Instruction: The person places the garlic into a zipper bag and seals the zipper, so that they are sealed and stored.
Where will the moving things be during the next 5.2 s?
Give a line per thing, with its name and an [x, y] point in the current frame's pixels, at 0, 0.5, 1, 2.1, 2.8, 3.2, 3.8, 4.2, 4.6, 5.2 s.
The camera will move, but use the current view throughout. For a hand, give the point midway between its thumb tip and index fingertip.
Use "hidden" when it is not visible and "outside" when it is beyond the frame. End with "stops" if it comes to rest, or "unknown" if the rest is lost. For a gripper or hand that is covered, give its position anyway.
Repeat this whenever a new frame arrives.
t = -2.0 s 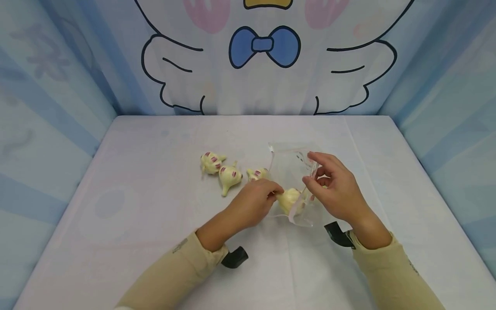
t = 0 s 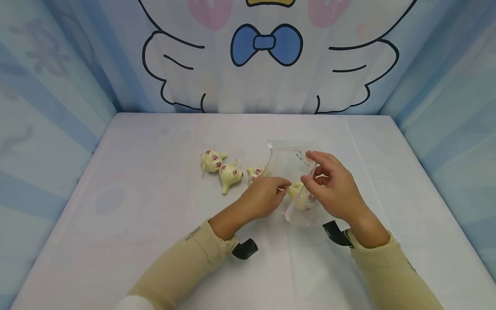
garlic bulb: [302, 196] [307, 199] [311, 202] [319, 205] [324, 205] stops
left hand: [290, 189] [293, 191] [298, 194] [305, 195] [274, 193] [248, 186] [229, 176] [228, 175] [228, 174] [222, 170]

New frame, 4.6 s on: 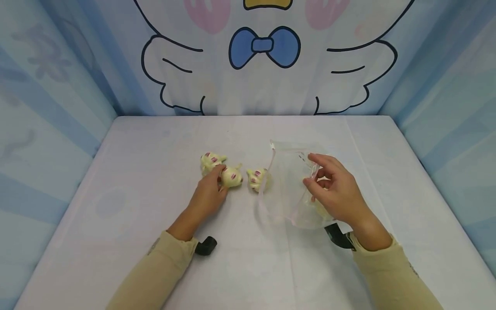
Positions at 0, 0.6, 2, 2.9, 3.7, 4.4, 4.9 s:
garlic bulb: [231, 177] [227, 173] [260, 175] [280, 185] [285, 187] [287, 187] [290, 188]
left hand: [228, 176] [222, 172] [249, 176] [267, 186] [273, 188] [278, 189] [278, 188]

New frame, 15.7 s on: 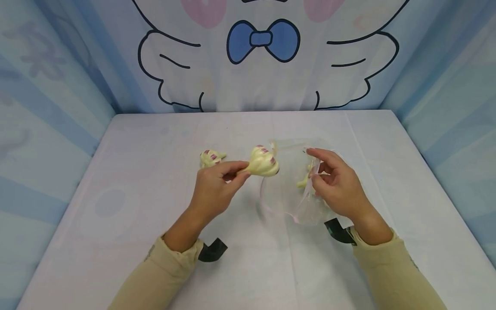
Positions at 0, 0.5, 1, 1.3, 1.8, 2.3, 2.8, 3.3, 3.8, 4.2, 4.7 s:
garlic bulb: [263, 162] [276, 177] [287, 187] [289, 187] [295, 188] [299, 191] [302, 192] [308, 197] [311, 199] stops
left hand: [251, 170] [261, 181] [272, 187] [275, 187] [280, 185] [287, 187] [291, 188] [294, 191] [296, 190] stops

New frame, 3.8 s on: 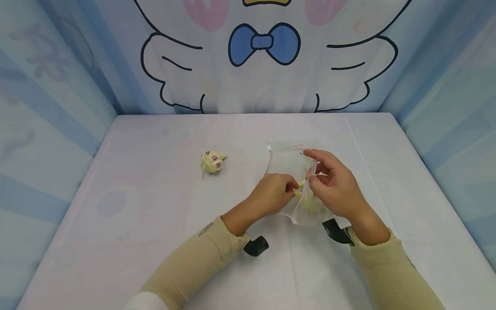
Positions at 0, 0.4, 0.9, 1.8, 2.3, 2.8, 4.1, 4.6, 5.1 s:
garlic bulb: [212, 162] [212, 162] [212, 162] [212, 162] [212, 162] [212, 162] [217, 166] [221, 167] [226, 166]
left hand: [296, 191] [296, 190] [299, 192] [293, 192] [261, 180] [235, 165] [223, 163] [226, 166] [230, 166]

